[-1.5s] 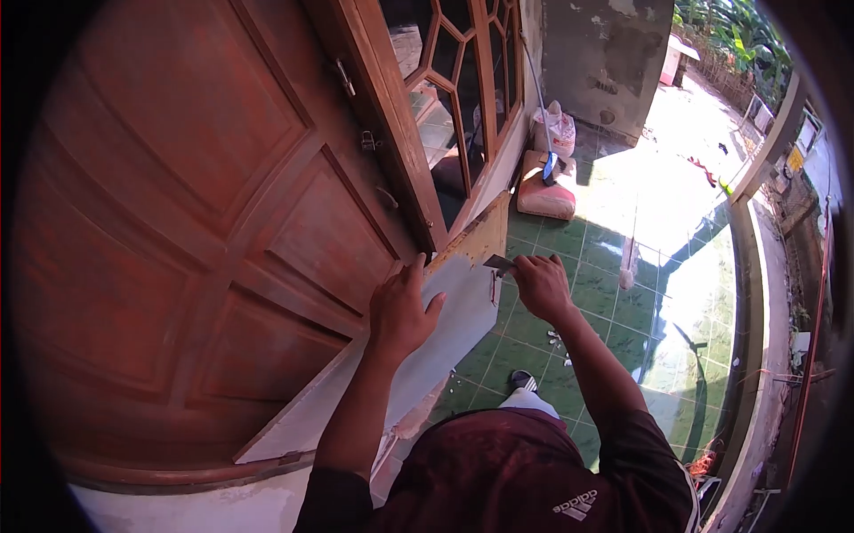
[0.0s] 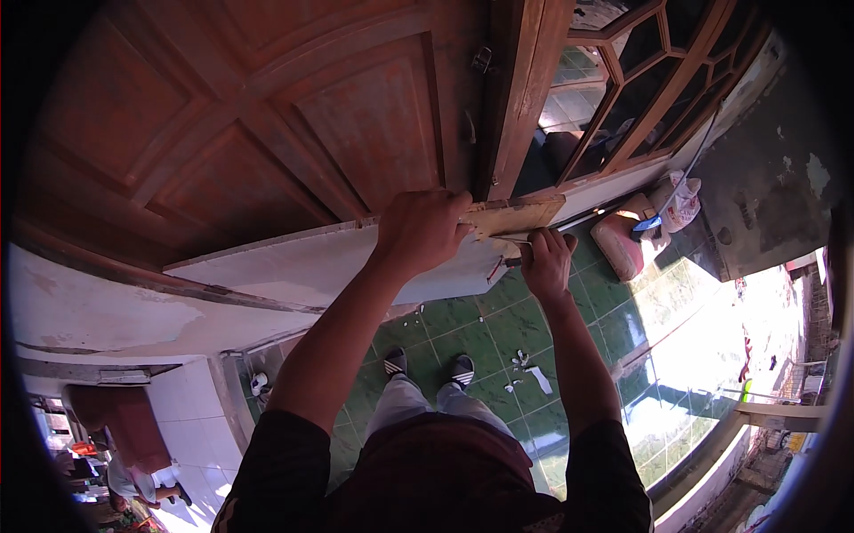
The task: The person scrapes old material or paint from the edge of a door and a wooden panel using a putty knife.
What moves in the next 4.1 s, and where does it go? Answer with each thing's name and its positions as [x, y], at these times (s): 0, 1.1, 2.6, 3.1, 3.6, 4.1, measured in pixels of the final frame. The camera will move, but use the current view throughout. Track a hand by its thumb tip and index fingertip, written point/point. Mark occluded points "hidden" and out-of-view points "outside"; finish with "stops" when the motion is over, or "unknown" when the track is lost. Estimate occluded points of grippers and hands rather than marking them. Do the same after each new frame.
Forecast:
right hand: [522, 244]/[532, 242] [522, 243]/[531, 241] [516, 263]/[527, 260] [519, 253]/[528, 252] stops

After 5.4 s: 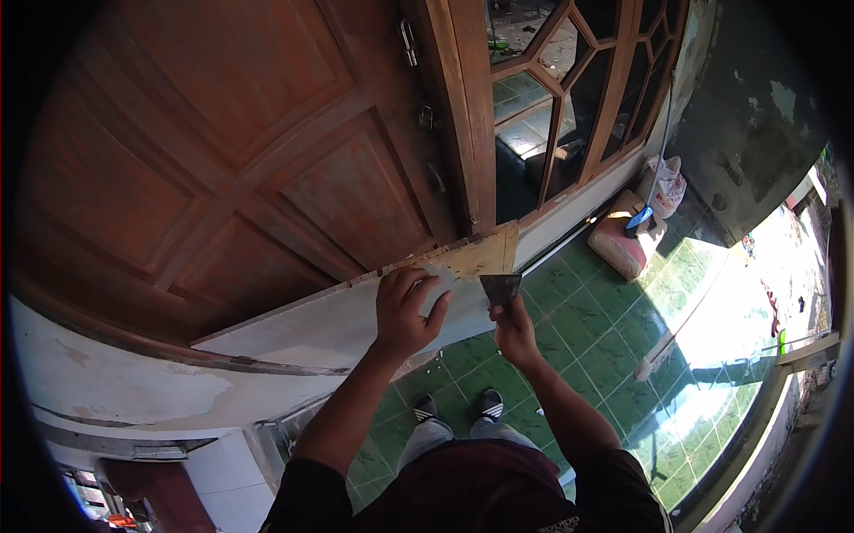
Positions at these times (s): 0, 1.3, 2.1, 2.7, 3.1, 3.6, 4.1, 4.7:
putty knife with yellow handle: [502, 293] [401, 295] [400, 295] [410, 302] [408, 299] [404, 291] [413, 291] [414, 293]
wooden panel with peeling grey laminate: [367, 313] [454, 308] [456, 298] [473, 298] [470, 304] [466, 300] [458, 304] [447, 318]
left hand: [446, 296]/[437, 276] [402, 283]/[405, 271] [398, 283]/[396, 270] [414, 294]/[402, 280] [411, 289]/[396, 279] [406, 282]/[395, 274] [414, 279]/[411, 273] [421, 285]/[414, 282]
right hand: [496, 306]/[493, 296] [551, 365]/[563, 356] [519, 276]/[511, 274] [556, 273]/[544, 276] [539, 298]/[539, 312] [558, 379]/[561, 374] [501, 299]/[504, 302] [503, 298]/[500, 301]

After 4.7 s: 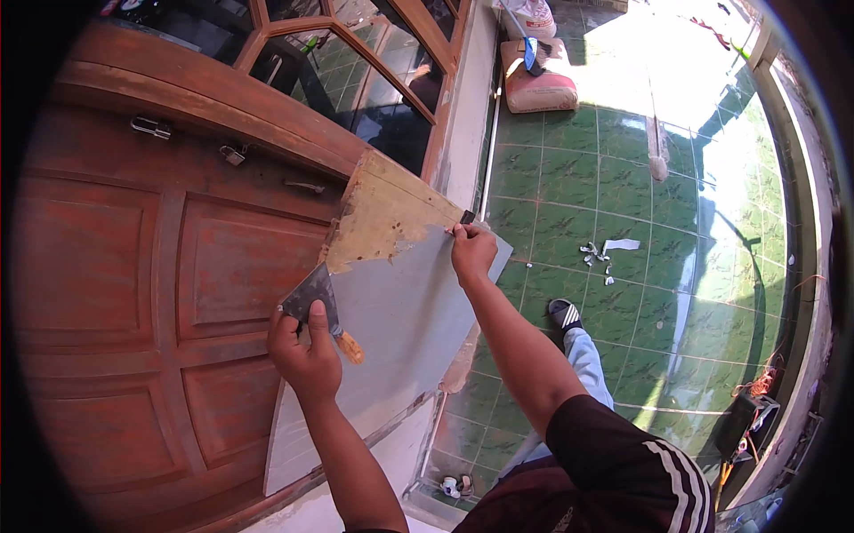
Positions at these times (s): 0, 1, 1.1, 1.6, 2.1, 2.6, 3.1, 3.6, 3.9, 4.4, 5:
wooden panel with peeling grey laminate: [382, 304] [384, 293] [384, 292] [385, 284] [383, 276] [384, 278] [380, 275] [387, 282] stops
long peeled laminate strip: hidden [489, 236] [499, 240] [528, 260] stops
right hand: [458, 224]/[460, 229] [429, 231]/[432, 224] [427, 231]/[429, 224] [427, 235]/[427, 227] [428, 233]/[427, 227] [426, 233]/[427, 227] [428, 232]/[427, 225] [427, 230]/[430, 225] [428, 230]/[430, 224] [438, 236]/[431, 226] [445, 241]/[433, 227]

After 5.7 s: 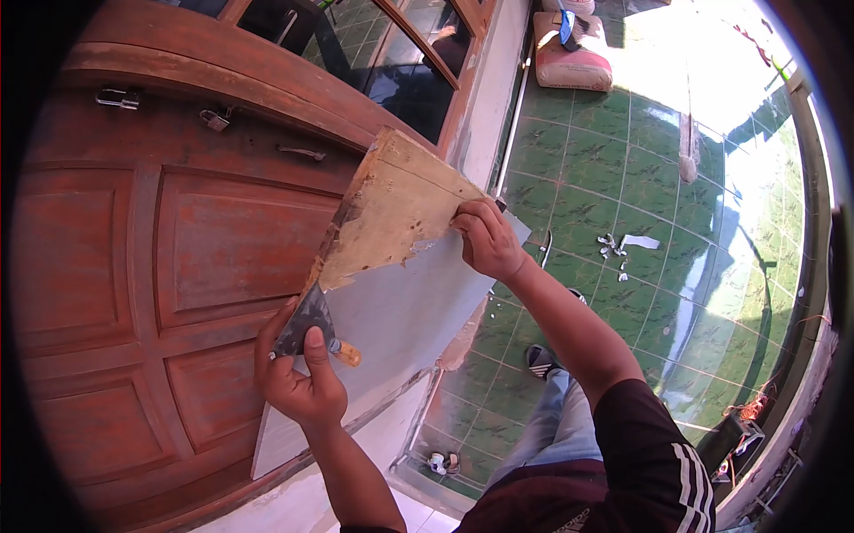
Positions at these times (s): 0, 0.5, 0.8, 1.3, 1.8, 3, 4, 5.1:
wooden panel with peeling grey laminate: [387, 293] [389, 301] [389, 307] [391, 307] [395, 309] [394, 310] [377, 294] [376, 304]
left hand: [314, 325]/[312, 327] [316, 331]/[311, 317] [313, 332]/[310, 317] [313, 327]/[310, 317] [311, 323]/[308, 316] [307, 317]/[304, 315] [309, 321]/[306, 309] [303, 314]/[304, 317]
right hand: [465, 231]/[455, 222] [460, 234]/[471, 233] [454, 230]/[459, 238] [469, 239]/[469, 248] [482, 257]/[480, 265] [475, 251]/[480, 251] [443, 225]/[446, 232] [445, 224]/[444, 232]

